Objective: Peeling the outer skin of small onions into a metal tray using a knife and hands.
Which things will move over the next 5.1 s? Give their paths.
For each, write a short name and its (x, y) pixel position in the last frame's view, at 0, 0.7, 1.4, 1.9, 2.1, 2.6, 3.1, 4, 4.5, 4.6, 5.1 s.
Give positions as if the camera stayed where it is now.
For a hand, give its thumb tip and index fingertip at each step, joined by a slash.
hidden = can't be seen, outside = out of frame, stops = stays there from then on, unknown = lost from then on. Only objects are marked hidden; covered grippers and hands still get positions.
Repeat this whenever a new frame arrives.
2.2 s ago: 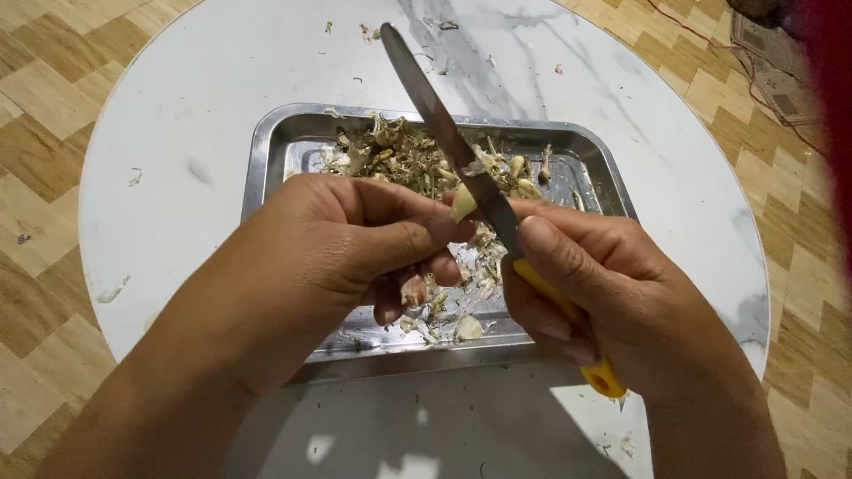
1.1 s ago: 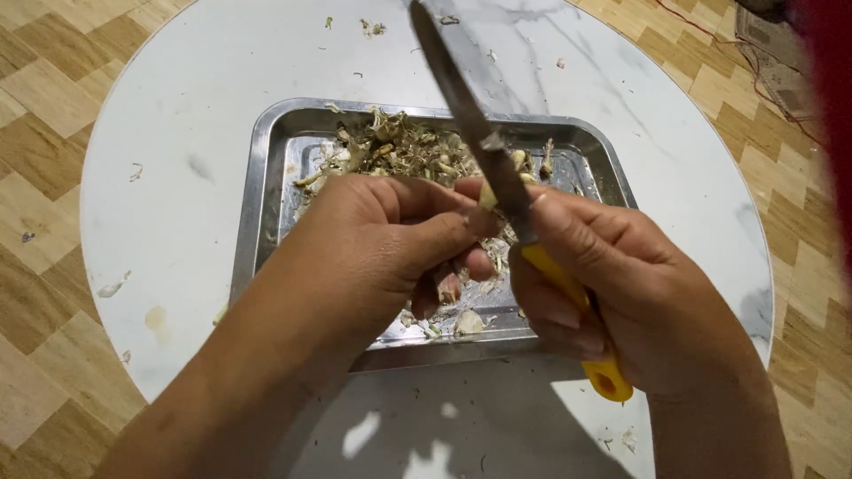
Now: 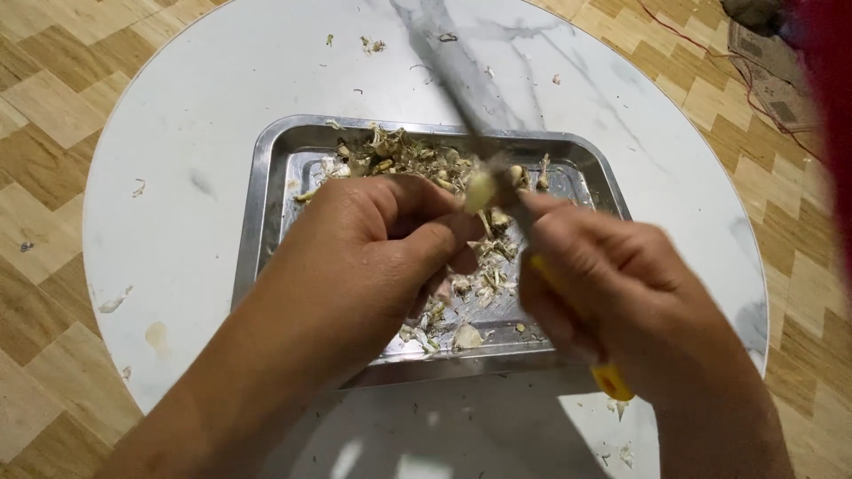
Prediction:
yellow-handled knife: (516, 216) (539, 204) (555, 179) (517, 189) (546, 185) (500, 193) (566, 176) (545, 176) (510, 198) stops
small pale onion: (478, 193) (484, 191) (483, 161) (485, 168) (469, 157) (457, 146) (425, 115) (450, 137) (468, 150) (471, 146) (459, 134)
left hand: (472, 222)/(483, 247) (470, 239)/(484, 230) (469, 196)/(457, 217) (472, 177)/(481, 172) (458, 150)/(480, 150) (489, 184)/(474, 128) (432, 124)/(423, 107) (436, 123)/(421, 70) (459, 132)/(419, 41) (454, 129)/(418, 44) (442, 137)/(410, 59)
right hand: (546, 242)/(472, 204) (572, 227)/(501, 172) (572, 188)/(506, 142) (547, 225)/(509, 149) (577, 185)/(506, 140) (518, 212)/(477, 137) (600, 187)/(527, 124) (559, 178)/(530, 190) (540, 213)/(470, 156) (547, 214)/(504, 194) (546, 214)/(466, 157)

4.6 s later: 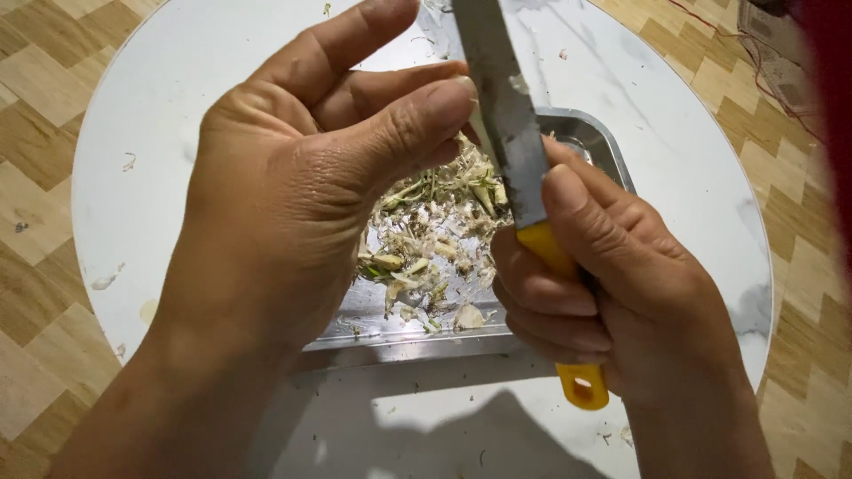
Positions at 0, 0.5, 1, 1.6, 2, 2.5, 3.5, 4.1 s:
yellow-handled knife: (524, 180) (518, 183) (533, 180) (531, 181) (566, 173) (582, 204) (585, 206) (556, 205)
small pale onion: (477, 120) (464, 106) (472, 112) (476, 103) (487, 256) (474, 237) (451, 204) hidden
left hand: (459, 99)/(420, 7) (446, 107)/(411, 26) (447, 101)/(403, 30) (438, 108)/(419, 42) (406, 158)/(401, 121) (467, 282)/(486, 283) (409, 204)/(421, 228) (415, 208)/(438, 214)
right hand: (557, 193)/(512, 172) (556, 193)/(470, 133) (564, 183)/(521, 190) (559, 178)/(494, 124) (589, 172)/(517, 146) (589, 194)/(572, 221) (595, 194)/(551, 207) (566, 199)/(516, 188)

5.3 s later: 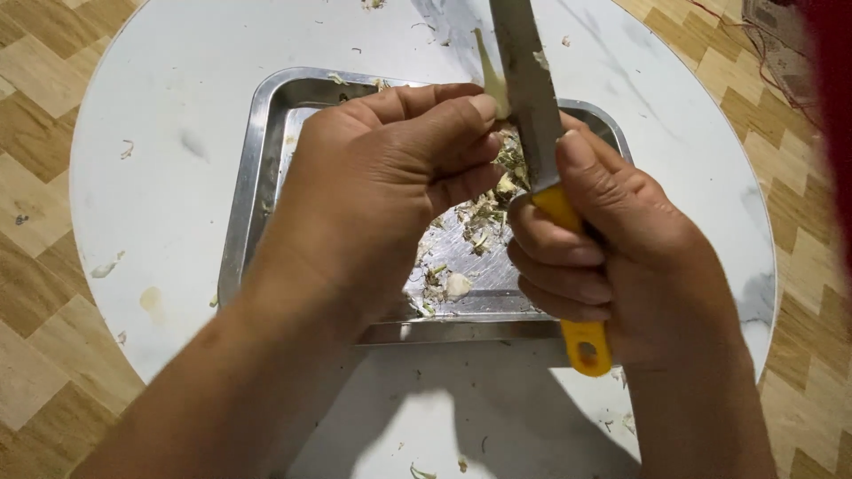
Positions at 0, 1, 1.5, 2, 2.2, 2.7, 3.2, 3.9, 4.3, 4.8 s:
yellow-handled knife: (543, 160) (486, 190) (487, 202) (501, 202) (467, 205) (479, 188) (502, 178) (513, 170) (513, 170) (522, 154)
small pale onion: (494, 85) (446, 143) (438, 147) (423, 142) (415, 129) (427, 137) (442, 117) (457, 108) (461, 108) (477, 113)
left hand: (494, 106)/(493, 102) (436, 108)/(425, 125) (461, 173)/(458, 170) (423, 164)/(438, 162) (428, 159)/(428, 155) (412, 161)/(424, 142) (427, 130)/(438, 123) (465, 122)/(465, 125) (469, 129)/(498, 120) (446, 154)/(473, 137)
right hand: (565, 147)/(569, 194) (506, 207)/(466, 127) (506, 221)/(469, 156) (508, 212)/(476, 145) (479, 218)/(448, 144) (500, 213)/(460, 141) (519, 200)/(470, 124) (540, 195)/(476, 135) (543, 192)/(479, 124) (548, 191)/(517, 116)

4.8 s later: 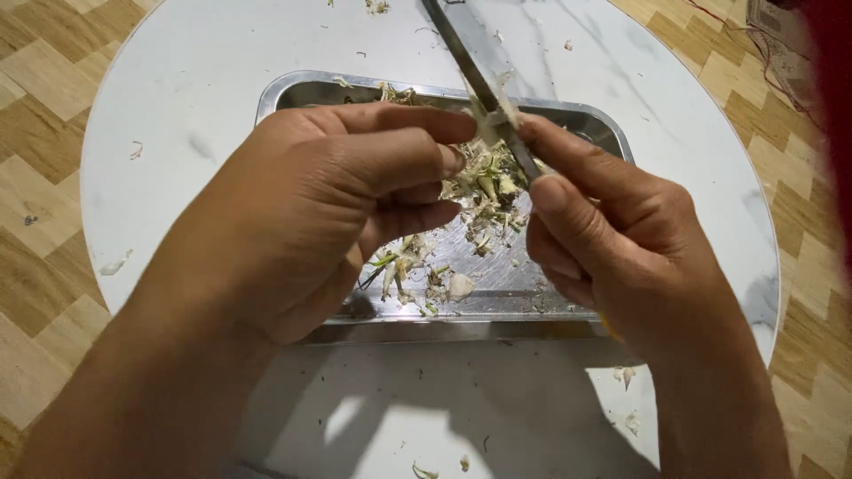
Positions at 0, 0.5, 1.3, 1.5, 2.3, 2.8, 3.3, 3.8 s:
yellow-handled knife: (524, 160) (536, 178) (546, 158) (526, 186) (500, 193) (481, 199) (522, 185) (522, 179)
small pale onion: (479, 120) (476, 130) (425, 133) (414, 146) (457, 169) (447, 170) (457, 169) (460, 163)
left hand: (449, 159)/(476, 143) (479, 141)/(471, 127) (423, 139)/(437, 124) (417, 151)/(425, 135) (463, 181)/(463, 207) (455, 181)/(458, 179) (460, 179)/(453, 188) (480, 177)/(474, 149)
right hand: (550, 196)/(519, 122) (574, 200)/(518, 131) (561, 180)/(534, 115) (529, 194)/(480, 226) (513, 196)/(496, 127) (502, 218)/(453, 158) (544, 211)/(481, 153) (545, 188)/(476, 151)

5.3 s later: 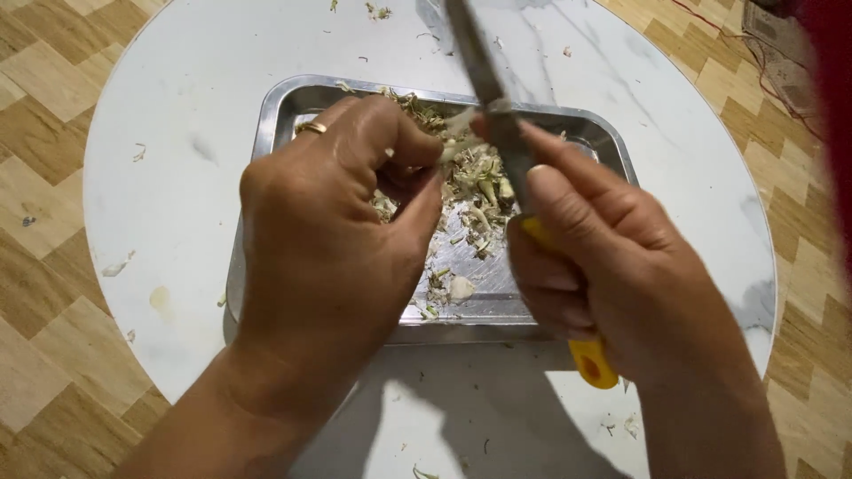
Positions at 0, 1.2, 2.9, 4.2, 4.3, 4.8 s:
yellow-handled knife: (520, 176) (494, 200) (517, 185) (615, 169) (613, 171) (496, 206)
small pale onion: (450, 152) (456, 186) hidden hidden hidden hidden
left hand: (443, 163)/(433, 172) (457, 190)/(452, 174) (79, 126)/(65, 139) (456, 187)/(475, 180) (461, 185)/(473, 170) (469, 193)/(478, 184)
right hand: (540, 188)/(476, 127) (508, 203)/(519, 248) (535, 199)/(464, 167) (637, 157)/(580, 138) (636, 160)/(574, 139) (510, 225)/(486, 155)

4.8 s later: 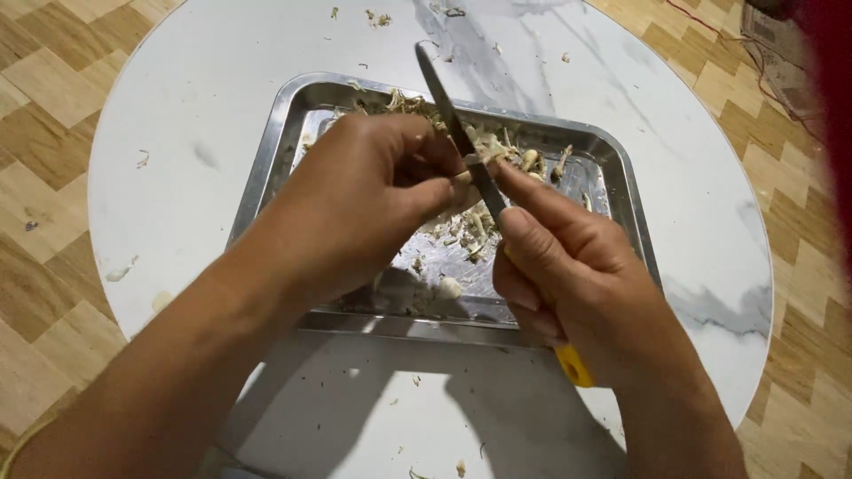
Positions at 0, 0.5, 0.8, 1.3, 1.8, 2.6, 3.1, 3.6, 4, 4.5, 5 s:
yellow-handled knife: (497, 209) (520, 204) (527, 197) (474, 225) (492, 199) (471, 213) (481, 198) (465, 222) (463, 218) (511, 182) (507, 188)
small pale onion: (465, 180) (472, 174) (461, 175) (437, 197) (435, 186) (433, 195) (438, 194) (442, 180) (445, 174) (435, 187) (427, 186)
left hand: (471, 196)/(479, 187) (421, 169)/(427, 146) (460, 188)/(464, 173) (434, 210)/(447, 223) (444, 198)/(448, 194) (421, 202)/(437, 203) (418, 204)/(411, 200) (407, 197)/(440, 161) (424, 201)/(445, 211) (446, 203)/(452, 185) (440, 202)/(435, 186)
right hand: (510, 227)/(487, 158) (537, 201)/(504, 199) (543, 191)/(480, 173) (490, 244)/(464, 166) (502, 219)/(463, 171) (489, 233)/(445, 172) (503, 220)/(451, 171) (486, 248)/(449, 155) (485, 243)/(446, 157) (522, 197)/(468, 164) (526, 206)/(477, 148)

